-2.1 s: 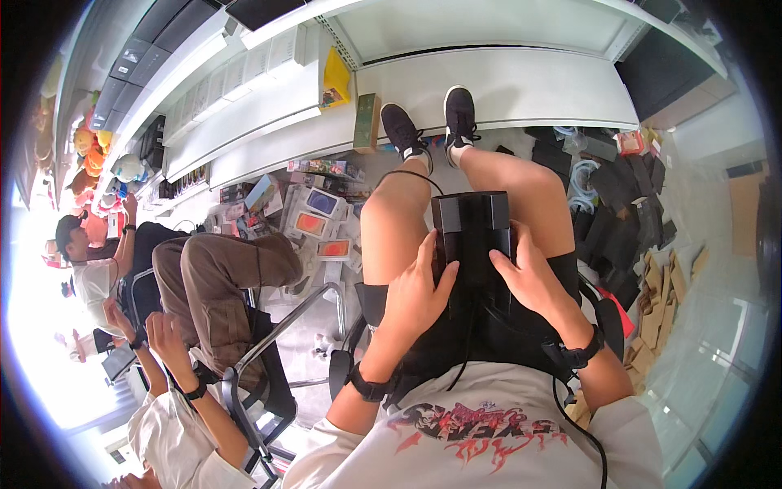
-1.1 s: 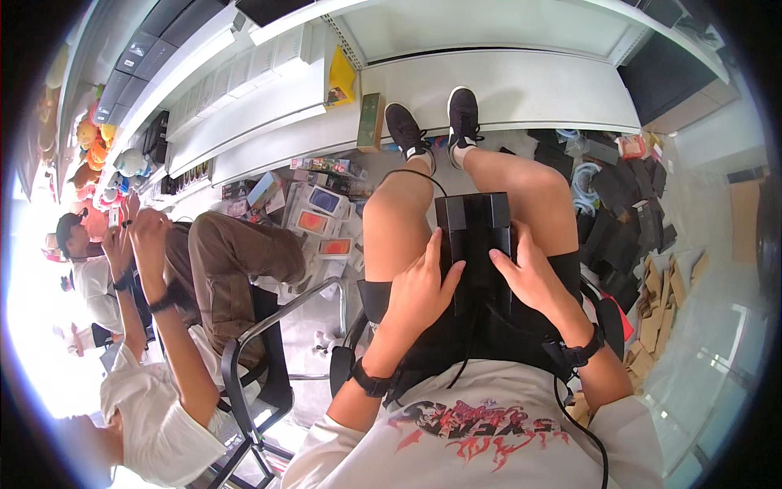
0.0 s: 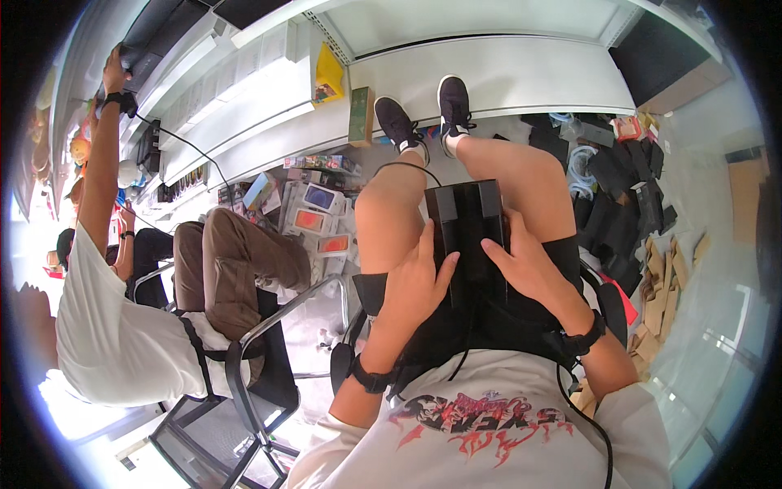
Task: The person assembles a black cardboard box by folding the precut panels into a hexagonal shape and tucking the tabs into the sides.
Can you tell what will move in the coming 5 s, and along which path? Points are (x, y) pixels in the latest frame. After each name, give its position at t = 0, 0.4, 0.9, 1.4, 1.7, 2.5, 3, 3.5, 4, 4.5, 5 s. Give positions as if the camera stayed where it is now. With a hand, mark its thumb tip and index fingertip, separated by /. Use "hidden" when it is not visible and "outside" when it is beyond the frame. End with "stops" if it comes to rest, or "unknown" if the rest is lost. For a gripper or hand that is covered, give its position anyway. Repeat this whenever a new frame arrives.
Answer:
black folding cardboard box: (467, 235) (467, 236) (466, 235) (471, 225) (467, 226) (475, 228) (483, 228) (477, 229) (488, 228) (472, 232) (472, 230)
left hand: (455, 257)/(426, 223) (455, 258)/(426, 223) (450, 255)/(425, 223) (438, 245)/(421, 208) (446, 250)/(423, 207) (468, 270)/(426, 213) (470, 276)/(438, 215) (472, 279)/(436, 226) (472, 284)/(445, 225) (472, 277)/(421, 211) (472, 273)/(413, 208)
right hand: (489, 244)/(501, 214) (487, 242)/(501, 216) (488, 243)/(501, 215) (517, 223)/(508, 200) (514, 223)/(500, 195) (476, 264)/(490, 207) (477, 266)/(487, 211) (491, 249)/(490, 219) (481, 271)/(488, 210) (480, 266)/(484, 213) (486, 258)/(498, 208)

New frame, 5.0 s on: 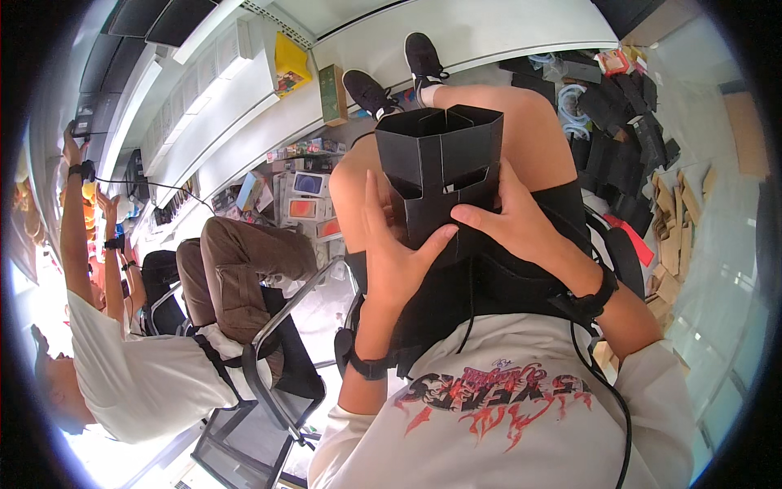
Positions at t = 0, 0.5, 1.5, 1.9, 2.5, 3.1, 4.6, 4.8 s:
left hand: (449, 228)/(374, 172) (450, 231)/(383, 175) (455, 247)/(403, 194) (456, 244)/(399, 184) (458, 244)/(398, 176) (457, 244)/(400, 178) (462, 252)/(399, 182) (461, 251)/(397, 182)
right hand: (458, 211)/(466, 154) (452, 219)/(466, 163) (447, 240)/(465, 174) (446, 242)/(464, 183) (449, 243)/(459, 176) (449, 244)/(462, 181) (454, 244)/(451, 175) (453, 244)/(452, 175)

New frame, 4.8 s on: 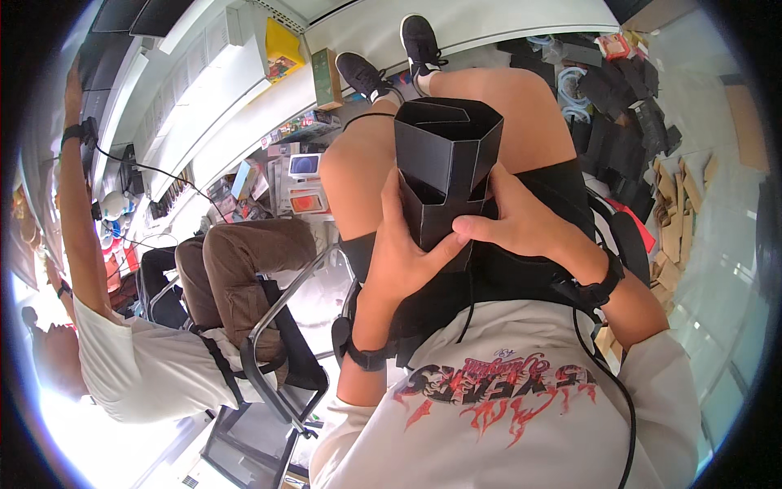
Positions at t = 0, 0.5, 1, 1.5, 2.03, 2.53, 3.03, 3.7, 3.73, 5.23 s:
right hand: (457, 228)/(454, 156) (454, 230)/(456, 164) (452, 226)/(459, 165) (451, 224)/(461, 170) (453, 218)/(467, 162) (451, 219)/(465, 160) (452, 219)/(468, 163) (447, 220)/(466, 165) (447, 220)/(466, 165) (465, 187)/(473, 138)

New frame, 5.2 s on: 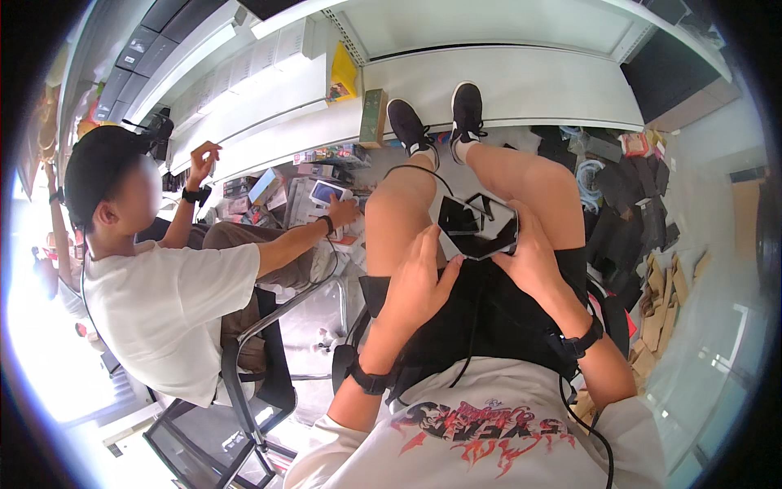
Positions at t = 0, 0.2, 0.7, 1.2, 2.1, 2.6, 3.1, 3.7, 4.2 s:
black folding cardboard box: (477, 227) (474, 226) (471, 222) (499, 201) (508, 233) (477, 227) (472, 231) stops
left hand: (456, 259)/(433, 225) (454, 260)/(432, 228) (448, 256)/(429, 224) (455, 258)/(433, 216) (485, 293)/(456, 226) (482, 284)/(430, 218) (479, 277)/(430, 223) (471, 278)/(424, 225) (469, 273)/(426, 227)
right hand: (489, 251)/(507, 211) (492, 251)/(507, 211) (491, 268)/(502, 223) (488, 240)/(504, 206) (514, 280)/(530, 207) (494, 255)/(506, 223) (490, 252)/(505, 237) (481, 262)/(505, 252) (482, 260)/(505, 250)

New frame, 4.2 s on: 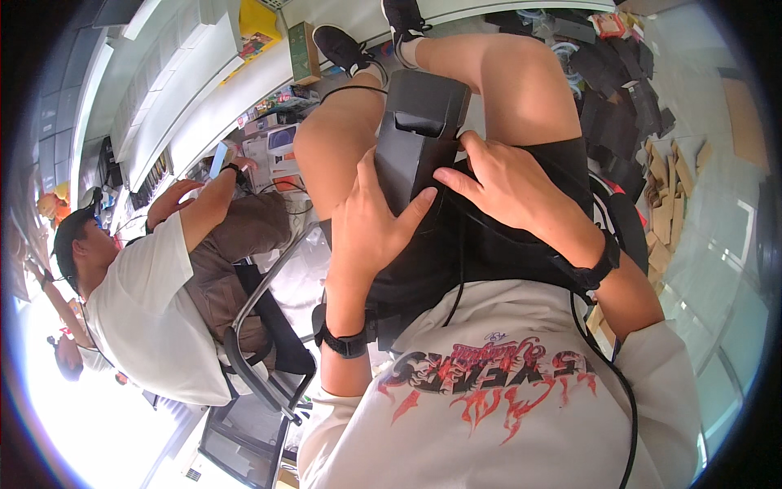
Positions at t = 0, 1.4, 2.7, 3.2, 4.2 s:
black folding cardboard box: (417, 147) (412, 131) (381, 143) (394, 134) (400, 115)
left hand: (431, 194)/(367, 152) (427, 181)/(359, 136) (443, 205)/(409, 168) (444, 233)/(417, 201) (391, 161)/(342, 123)
right hand: (442, 174)/(471, 156) (440, 174)/(468, 136) (444, 184)/(411, 135) (451, 169)/(458, 90) (458, 144)/(483, 90)

